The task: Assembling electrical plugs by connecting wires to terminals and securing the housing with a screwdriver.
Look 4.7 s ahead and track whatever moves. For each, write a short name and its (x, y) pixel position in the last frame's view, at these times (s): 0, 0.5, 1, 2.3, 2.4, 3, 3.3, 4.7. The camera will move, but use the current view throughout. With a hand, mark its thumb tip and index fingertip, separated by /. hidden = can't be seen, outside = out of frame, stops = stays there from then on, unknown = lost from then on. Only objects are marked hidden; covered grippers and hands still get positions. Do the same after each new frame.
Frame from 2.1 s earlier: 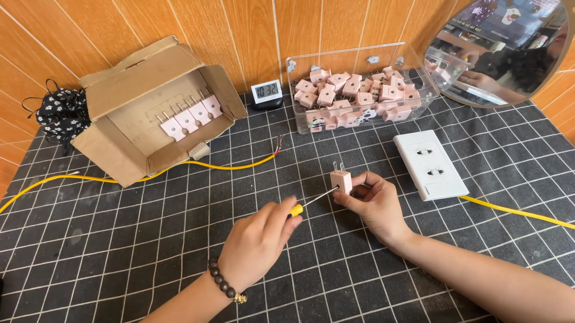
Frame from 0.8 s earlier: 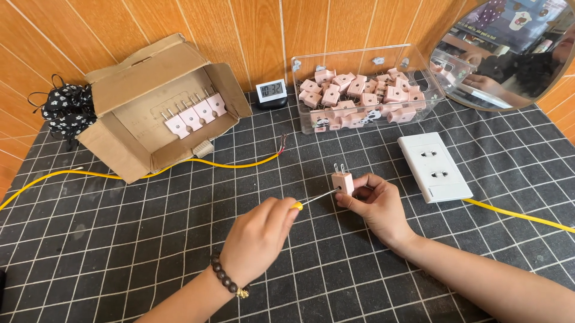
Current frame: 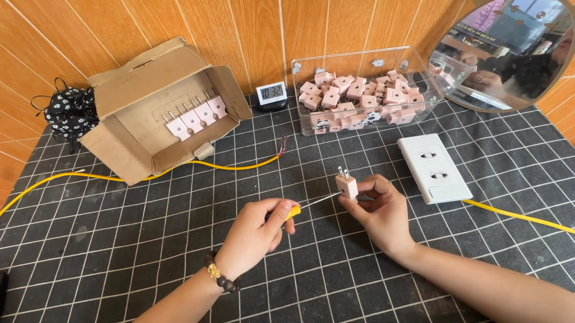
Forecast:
yellow-handled screwdriver: (295, 211) (298, 211) (302, 203) (287, 203) stops
pink two-pin plug: (347, 186) (346, 183) (346, 181) hidden hidden (163, 135) stops
left hand: (289, 203)/(301, 213) (302, 214)/(305, 196) (299, 216)/(305, 203) (157, 124)/(157, 125) (155, 126)/(153, 127) (218, 142)/(221, 150) (323, 98)/(316, 106) (270, 213)/(285, 197)
right hand: (344, 200)/(354, 193) (342, 198)/(352, 190) (345, 194)/(352, 188) (326, 229)/(323, 220) (327, 229)/(322, 219) (328, 225)/(324, 220) (328, 227)/(324, 224) (351, 191)/(327, 179)

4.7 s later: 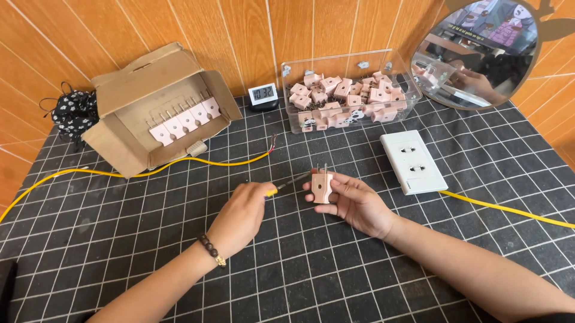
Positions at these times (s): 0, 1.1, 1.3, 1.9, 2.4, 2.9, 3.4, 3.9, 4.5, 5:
yellow-handled screwdriver: (272, 191) (279, 194) (278, 193) (274, 190) (275, 198) (274, 196) (273, 194) (282, 205) stops
pink two-pin plug housing: (321, 188) (324, 178) (325, 177) (328, 177) (329, 182) (327, 183) (329, 181) (340, 196) stops
left hand: (260, 203)/(273, 189) (276, 204)/(280, 191) (274, 203)/(279, 190) (271, 200)/(276, 185) (268, 193)/(282, 203) (274, 204)/(275, 190) (273, 203)/(278, 186) (281, 214)/(284, 198) stops
right hand: (332, 181)/(312, 171) (335, 175)/(318, 165) (332, 181)/(322, 165) (332, 183)/(326, 163) (328, 198)/(327, 167) (327, 186)/(319, 172) (329, 186)/(325, 168) (339, 188)/(333, 194) (344, 171)/(316, 204) (342, 174)/(328, 205)

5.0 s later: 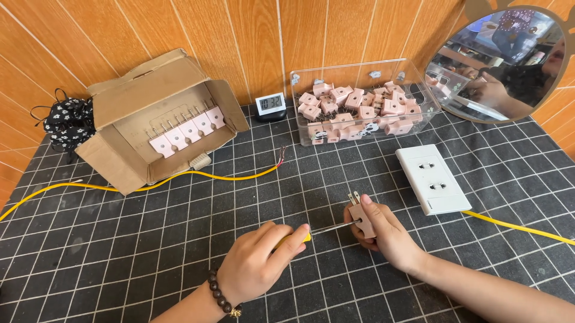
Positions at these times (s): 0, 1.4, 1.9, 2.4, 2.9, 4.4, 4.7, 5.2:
pink two-pin plug housing: (362, 221) (363, 215) stops
left hand: (302, 241)/(307, 227) (299, 240)/(306, 231) (302, 243)/(311, 233) (299, 239)/(307, 226) (297, 235)/(303, 223) (286, 229)/(299, 226) (298, 239)/(307, 225) (295, 233)/(304, 226)
right hand: (363, 195)/(347, 228) (366, 212)/(362, 233) (363, 202)/(357, 222) (362, 201)/(357, 223) (360, 203)/(356, 223) (354, 210)/(354, 229) (358, 205)/(353, 223) (357, 206)/(354, 225)

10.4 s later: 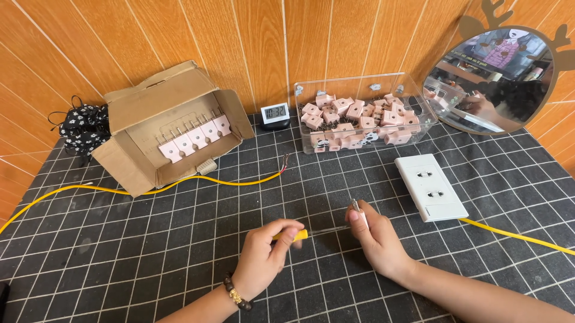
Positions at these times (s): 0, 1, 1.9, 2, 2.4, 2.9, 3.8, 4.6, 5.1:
yellow-handled screwdriver: (300, 235) (302, 233) (303, 235) (304, 234) (299, 229) (294, 224) stops
pink two-pin plug housing: (360, 217) (360, 215) (353, 208) (352, 210) (355, 204) (362, 186) hidden (371, 187) (371, 187)
left hand: (294, 230)/(303, 229) (303, 239)/(305, 222) (305, 241)/(310, 228) (305, 240)/(310, 228) (301, 234)/(305, 225) stops
right hand: (354, 212)/(351, 227) (356, 209)/(350, 224) (354, 196)/(336, 193) (351, 199)/(334, 194) (362, 192)/(338, 191) (357, 194)/(349, 180) (339, 216)/(335, 192) (349, 205)/(345, 198) (349, 213)/(342, 204)

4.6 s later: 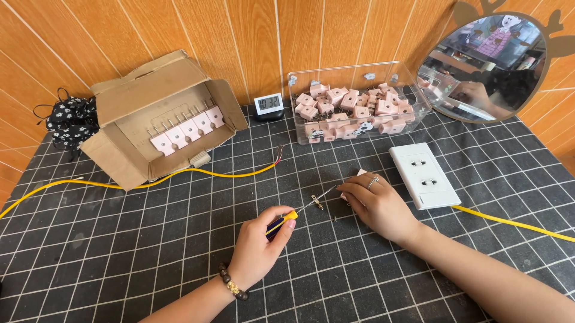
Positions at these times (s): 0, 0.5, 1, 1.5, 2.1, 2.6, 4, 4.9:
brass plug prong: hidden hidden hidden (329, 202) (339, 197) (346, 191) (346, 195) (344, 196)
right hand: (344, 195)/(340, 187) (344, 202)/(337, 194) (341, 202)/(335, 193) (335, 206)/(331, 201) (340, 203)/(334, 199) (348, 196)/(342, 191) (345, 199)/(344, 198) (345, 199)/(344, 198)

